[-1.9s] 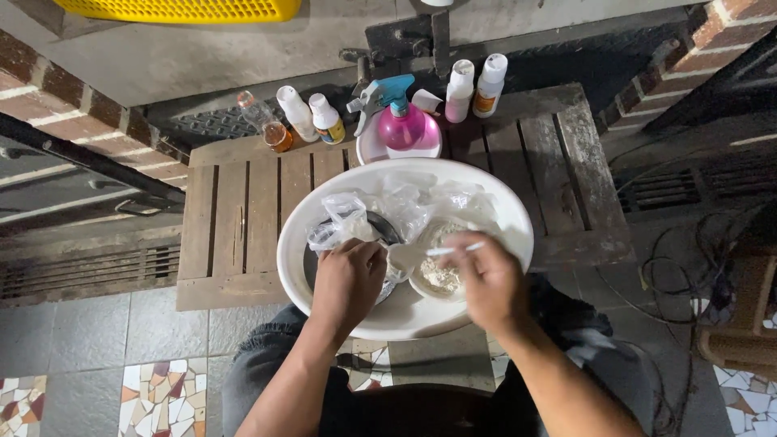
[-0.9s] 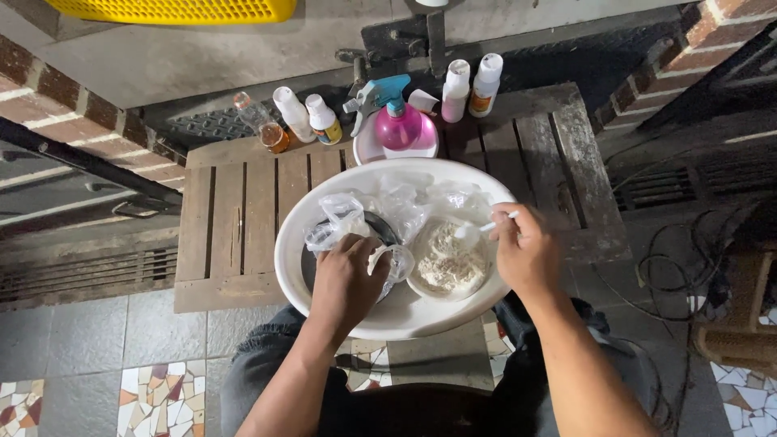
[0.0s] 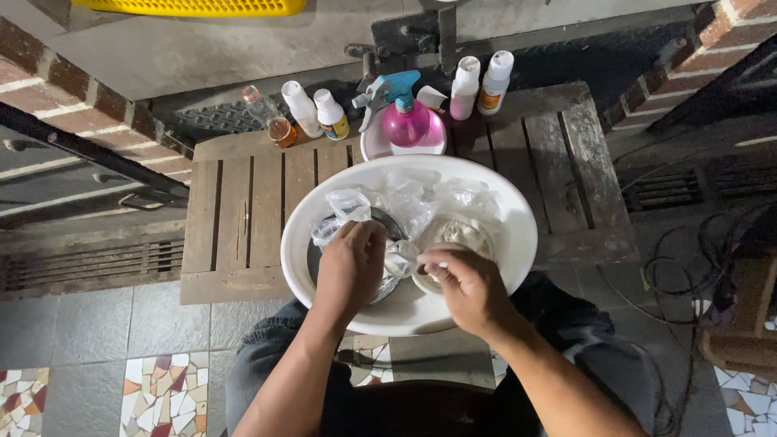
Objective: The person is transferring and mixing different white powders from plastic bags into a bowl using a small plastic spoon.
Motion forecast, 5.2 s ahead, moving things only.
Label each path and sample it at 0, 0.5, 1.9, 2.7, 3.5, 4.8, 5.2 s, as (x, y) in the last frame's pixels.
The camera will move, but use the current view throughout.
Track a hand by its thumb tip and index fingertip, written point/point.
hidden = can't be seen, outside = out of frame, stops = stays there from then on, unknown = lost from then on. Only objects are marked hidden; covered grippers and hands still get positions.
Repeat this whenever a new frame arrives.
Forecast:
small white plastic spoon: (427, 266) (417, 263) (406, 278) (401, 267) (477, 242) (509, 240) (509, 240)
small clear plastic bag of white powder: (399, 259) (389, 259) (385, 260) (388, 261) (391, 257) (372, 260) (369, 260)
left hand: (381, 237)/(382, 235) (352, 245)/(364, 238) (366, 277)/(372, 272) (372, 274)/(369, 283) (370, 280)/(372, 285) (348, 257)/(355, 266) (344, 265)/(349, 270)
right hand: (428, 265)/(420, 263) (424, 264)/(418, 260) (411, 281)/(404, 273) (412, 276)/(404, 273) (505, 255)/(492, 244) (404, 242)/(404, 253) (402, 247)/(403, 259)

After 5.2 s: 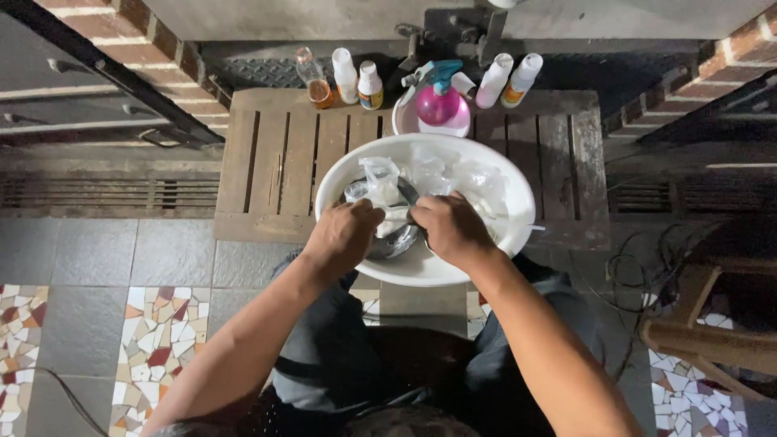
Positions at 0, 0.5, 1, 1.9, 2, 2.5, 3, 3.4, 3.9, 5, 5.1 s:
small white plastic spoon: (511, 223) (511, 223) (511, 223) (511, 223) (511, 223) (511, 223) (511, 223) (511, 223) (511, 223) (487, 211) (492, 210)
small clear plastic bag of white powder: (393, 223) (399, 229) (402, 230) (402, 222) (401, 222) (398, 217) (397, 221) (400, 224) (402, 225) (411, 229) (413, 229)
left hand: (371, 225)/(375, 229) (387, 236)/(384, 240) (393, 227)/(392, 224) (393, 222)/(391, 223) (387, 221)/(387, 222) (389, 214)/(388, 219) (387, 232)/(393, 229) (394, 223)/(399, 212) (395, 227)/(407, 220) (403, 202)/(407, 199) (409, 204)/(409, 199)
right hand: (424, 216)/(421, 227) (416, 230)/(427, 242) (413, 243)/(425, 259) (414, 216)/(411, 213) (414, 211)/(413, 208) (405, 216)/(404, 211) (411, 223)/(401, 218) (412, 237)/(411, 242) (480, 213)/(475, 204) (489, 205)/(485, 206) (496, 205)/(493, 206)

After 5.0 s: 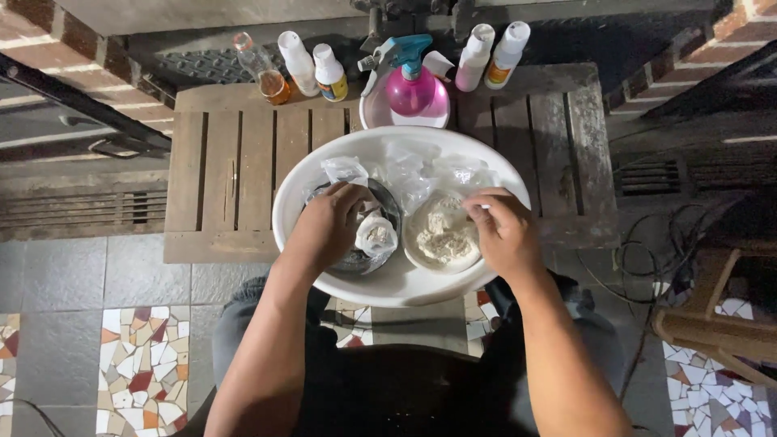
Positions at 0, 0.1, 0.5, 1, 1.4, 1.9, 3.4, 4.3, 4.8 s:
small white plastic spoon: (467, 209) (473, 208) (483, 199) (470, 209) (470, 205) (469, 205) (490, 191) (497, 195) (423, 224)
left hand: (362, 202)/(369, 198) (367, 206)/(369, 198) (372, 212)/(354, 230) (370, 231)/(347, 233) (365, 246)/(350, 231) (369, 242)/(356, 227) (372, 223)/(374, 218) (366, 215)/(367, 220) (361, 227)/(366, 228)
right hand: (470, 201)/(467, 202) (479, 201)/(475, 201) (498, 181)/(497, 179) (481, 192)/(481, 193) (484, 188)/(485, 187) (483, 188)/(484, 189) (510, 174)/(509, 176) (531, 173)/(523, 170) (440, 215)/(440, 210)

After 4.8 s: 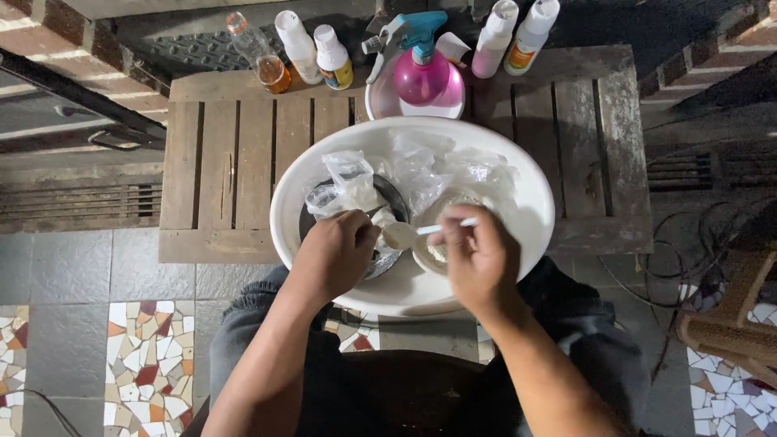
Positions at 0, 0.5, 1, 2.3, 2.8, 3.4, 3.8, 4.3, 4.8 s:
small white plastic spoon: (430, 229) (457, 225) (501, 194) (504, 193) (504, 193) (476, 214) (410, 256) (408, 242) (406, 239)
left hand: (365, 232)/(370, 233) (366, 244)/(362, 252) (378, 235)/(370, 214) (372, 215)/(366, 227) (360, 210)/(368, 203) (370, 237)/(369, 228) stops
right hand: (448, 219)/(448, 214) (475, 219)/(470, 216) (522, 176)/(519, 176) (521, 175)/(519, 175) (513, 178)/(515, 176) (511, 193)/(507, 184) (406, 251)/(400, 256) (418, 241)/(408, 242) (419, 239)/(406, 234)

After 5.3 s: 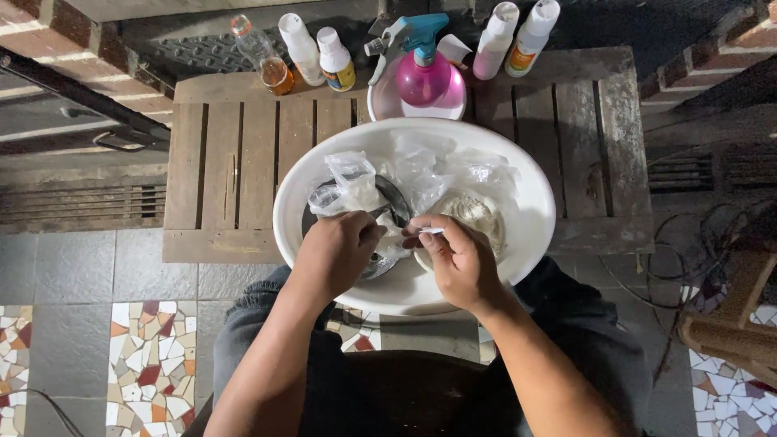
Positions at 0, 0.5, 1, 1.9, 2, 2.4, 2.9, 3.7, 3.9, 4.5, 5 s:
small white plastic spoon: (410, 232) (408, 235) (400, 242) (402, 237) (402, 239) (400, 259) (415, 242) (500, 197) (496, 196) (501, 193) (486, 209)
small clear plastic bag of white powder: (390, 242) (389, 239) (389, 235) (392, 224) (394, 227) (397, 234) stops
left hand: (372, 232)/(373, 232) (380, 249)/(372, 229) (369, 247)/(368, 234) (377, 218)/(372, 225) (377, 223)/(371, 229) (383, 225)/(378, 231) (384, 227)/(374, 233) (372, 237)/(373, 242) (366, 241)/(371, 241) (386, 236)/(388, 233) (387, 231)/(392, 226)
right hand: (423, 230)/(413, 223) (420, 235)/(415, 231) (407, 262)/(399, 253) (410, 250)/(402, 244) (410, 251)/(403, 247) (410, 260)/(405, 266) (431, 247)/(420, 247) (524, 178)/(520, 177) (516, 176)/(512, 176) (519, 178)/(517, 173) (519, 189)/(515, 177)

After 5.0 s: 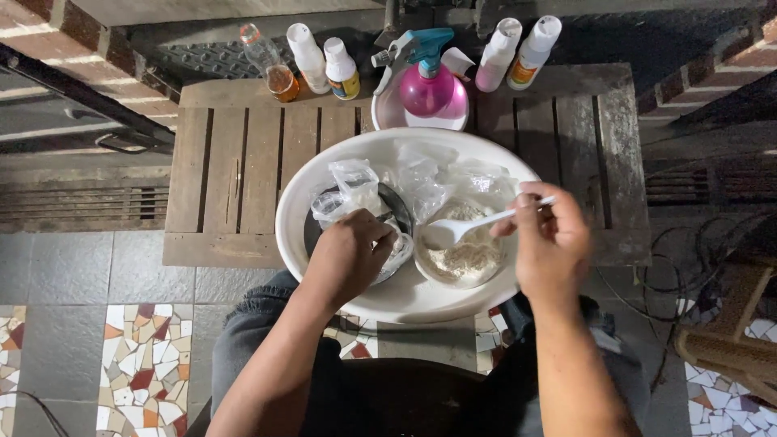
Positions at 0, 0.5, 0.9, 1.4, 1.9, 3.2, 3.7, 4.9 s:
small white plastic spoon: (488, 220) (418, 248) (499, 203) (498, 203) (495, 204) (495, 216) (511, 209) (495, 218)
left hand: (389, 238)/(393, 234) (379, 233)/(385, 227) (383, 231)/(388, 223) (360, 220)/(370, 210) (360, 221)/(374, 205) (390, 237)/(377, 226) (379, 241)/(379, 241) (386, 248)/(379, 238)
right hand: (521, 201)/(517, 188) (430, 255)/(425, 249) (523, 189)/(520, 191) (506, 193)/(509, 192) (507, 193)/(511, 193) (518, 206)/(514, 212) (525, 193)/(528, 199) (529, 199)/(522, 201)

